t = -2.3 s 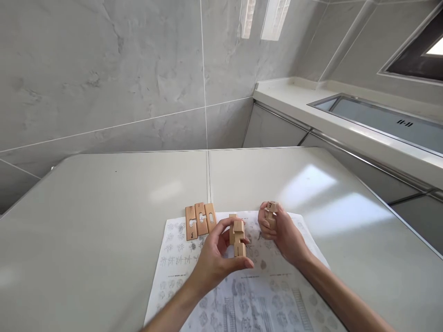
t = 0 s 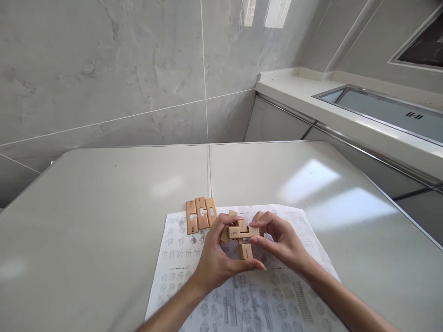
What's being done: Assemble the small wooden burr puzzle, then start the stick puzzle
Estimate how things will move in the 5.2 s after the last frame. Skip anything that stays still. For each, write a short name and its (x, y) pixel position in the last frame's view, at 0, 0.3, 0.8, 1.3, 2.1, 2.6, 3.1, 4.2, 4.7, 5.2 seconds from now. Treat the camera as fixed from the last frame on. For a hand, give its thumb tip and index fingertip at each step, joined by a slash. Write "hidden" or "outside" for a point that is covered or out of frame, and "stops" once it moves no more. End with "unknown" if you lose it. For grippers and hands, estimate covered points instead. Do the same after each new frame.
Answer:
small wooden burr puzzle: (244, 244) (245, 245) (249, 249) (257, 268) (243, 235) (239, 237) (237, 237) (228, 229) (238, 231) (248, 232)
notched wooden block marked 3: (244, 233) (244, 234) (249, 238) (262, 260) (243, 227) (240, 227) (239, 226) (230, 220) (238, 225) (244, 228)
notched wooden block marked 2: (227, 229) (227, 230) (233, 227) (242, 248) (258, 207) (258, 209) (264, 217) (261, 217) (253, 231) (256, 232)
left hand: (267, 273)/(242, 225) (268, 275)/(244, 224) (269, 283)/(250, 227) outside/(267, 252) (259, 249)/(245, 215) (237, 222)/(241, 215) (235, 222)/(239, 215) (225, 216)/(230, 208) (235, 224)/(239, 211) (263, 256)/(248, 213)
right hand: (251, 239)/(253, 231) (251, 238)/(252, 231) (263, 219)/(247, 218) (257, 234)/(246, 236) (273, 200)/(261, 209) (271, 203)/(260, 210) (270, 202)/(258, 212) (266, 220)/(249, 209) (252, 231)/(244, 221) (254, 227)/(247, 222)

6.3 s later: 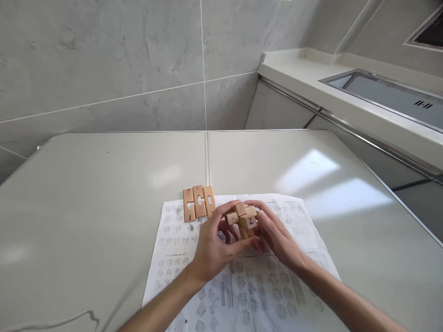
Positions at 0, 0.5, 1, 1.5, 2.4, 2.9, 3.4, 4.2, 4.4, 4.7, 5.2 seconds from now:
small wooden burr puzzle: (243, 221) (243, 222) (262, 191) (278, 185) (281, 191) stops
flat wooden piece with C-shaped slot: (199, 202) (199, 202) (199, 202) (199, 202) (199, 202) (199, 202) (199, 204) (199, 208) (199, 211) (202, 215) (218, 237)
flat wooden piece with oval slot: (210, 202) (210, 202) (210, 202) (210, 202) (210, 202) (210, 202) (209, 205) (210, 203) (211, 204) (215, 208) (234, 233)
left hand: (258, 241)/(241, 204) (258, 240)/(245, 204) (251, 229)/(236, 200) (248, 229)/(242, 214) (245, 226)/(244, 217) (248, 238)/(255, 240) (222, 218)/(215, 196) (215, 218)/(207, 186) (217, 221)/(208, 188) (220, 225)/(214, 191) (239, 259)/(240, 213)
right hand: (257, 212)/(242, 207) (254, 212)/(250, 224) (274, 190)/(271, 198) (289, 182)/(289, 187) (291, 189)/(297, 195) (307, 185)/(306, 199) (238, 210)/(245, 226) (235, 219)/(243, 231) (235, 219)/(242, 231) (235, 218)/(242, 231) (238, 218)/(243, 228)

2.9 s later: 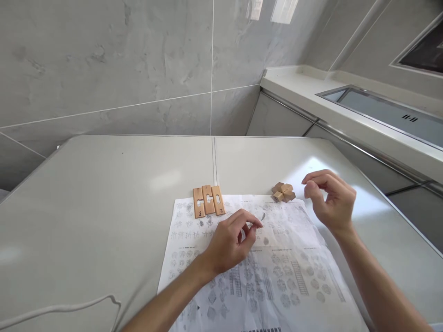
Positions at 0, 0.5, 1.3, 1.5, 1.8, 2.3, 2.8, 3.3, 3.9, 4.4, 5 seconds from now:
flat wooden piece with notched slot: (199, 203) hidden hidden hidden hidden hidden (219, 219) (211, 209) (229, 207) (240, 215) (240, 216)
flat wooden piece with C-shaped slot: (208, 200) (209, 201) (210, 203) (211, 204) (215, 207) (231, 224) (228, 223) stops
flat wooden piece with oval slot: (218, 200) (218, 202) (218, 201) (219, 202) (223, 206) (241, 228) (241, 227) (241, 226) (253, 209) (256, 204) (253, 209)
left hand: (255, 230)/(262, 231) (232, 212)/(225, 192) (224, 213)/(216, 184) (226, 215)/(218, 185) (228, 220)/(224, 188) (247, 250)/(248, 208) (223, 208)/(216, 213) (217, 206)/(208, 211) (231, 206)/(235, 213) (237, 214)/(235, 226) (237, 214)/(236, 225)
right hand: (308, 183)/(307, 195) (246, 205)/(252, 220) (243, 214)/(250, 226) (243, 214)/(249, 226) (243, 213)/(249, 225) (245, 214)/(250, 223) (241, 234)/(240, 210) (242, 242)/(236, 207) (264, 216)/(252, 197) (271, 206)/(253, 197) (265, 221)/(252, 201)

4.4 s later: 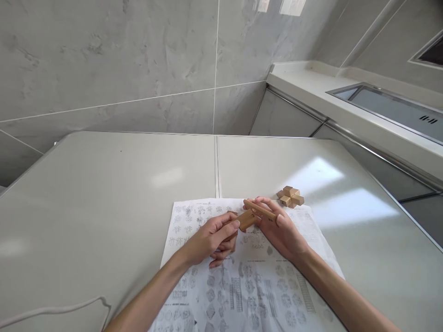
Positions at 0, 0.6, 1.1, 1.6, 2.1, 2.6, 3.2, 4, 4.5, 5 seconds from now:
flat wooden piece with notched slot: (243, 222) (243, 223) (243, 226) (246, 229) (246, 226) (242, 219) (225, 199) stops
flat wooden piece with C-shaped slot: (231, 237) (231, 237) (231, 237) (231, 237) (231, 237) (231, 237) (230, 234) (244, 211) (252, 205) (250, 204)
flat wooden piece with oval slot: (260, 210) (257, 216) (256, 220) (246, 231) (247, 226) (243, 218) (226, 196) stops
left hand: (240, 222)/(238, 234) (239, 222)/(239, 233) (241, 227)/(236, 236) (243, 229)/(251, 232) (242, 224)/(245, 236) (237, 217)/(238, 233) (223, 200)/(231, 212) (221, 200)/(229, 209) (222, 199)/(231, 205) (222, 201)/(232, 209)
right hand: (278, 214)/(257, 203) (272, 232)/(257, 207) (264, 242)/(259, 212) (257, 256)/(250, 220) (256, 248)/(251, 214) (264, 233)/(249, 204) (233, 255)/(229, 213) (245, 227)/(243, 211) (255, 214)/(259, 189) (254, 213)/(247, 204)

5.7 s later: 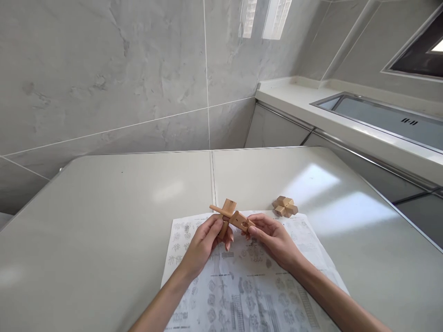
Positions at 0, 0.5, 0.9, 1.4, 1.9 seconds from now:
flat wooden piece with notched slot: (226, 218) (230, 224) (239, 226) (238, 229) (236, 233)
flat wooden piece with C-shaped slot: (240, 221) (240, 225) (234, 233) (235, 241) (233, 246)
flat wooden piece with oval slot: (224, 213) (227, 218) (242, 228) (241, 233) (240, 238)
left hand: (223, 219)/(233, 229) (227, 223)/(239, 236) (240, 243)/(247, 246) (246, 257)/(245, 272) (245, 267)/(244, 285)
right hand: (250, 229)/(245, 224) (250, 229)/(245, 225) (250, 230)/(246, 226) (248, 233)/(248, 229) (246, 237)/(247, 235)

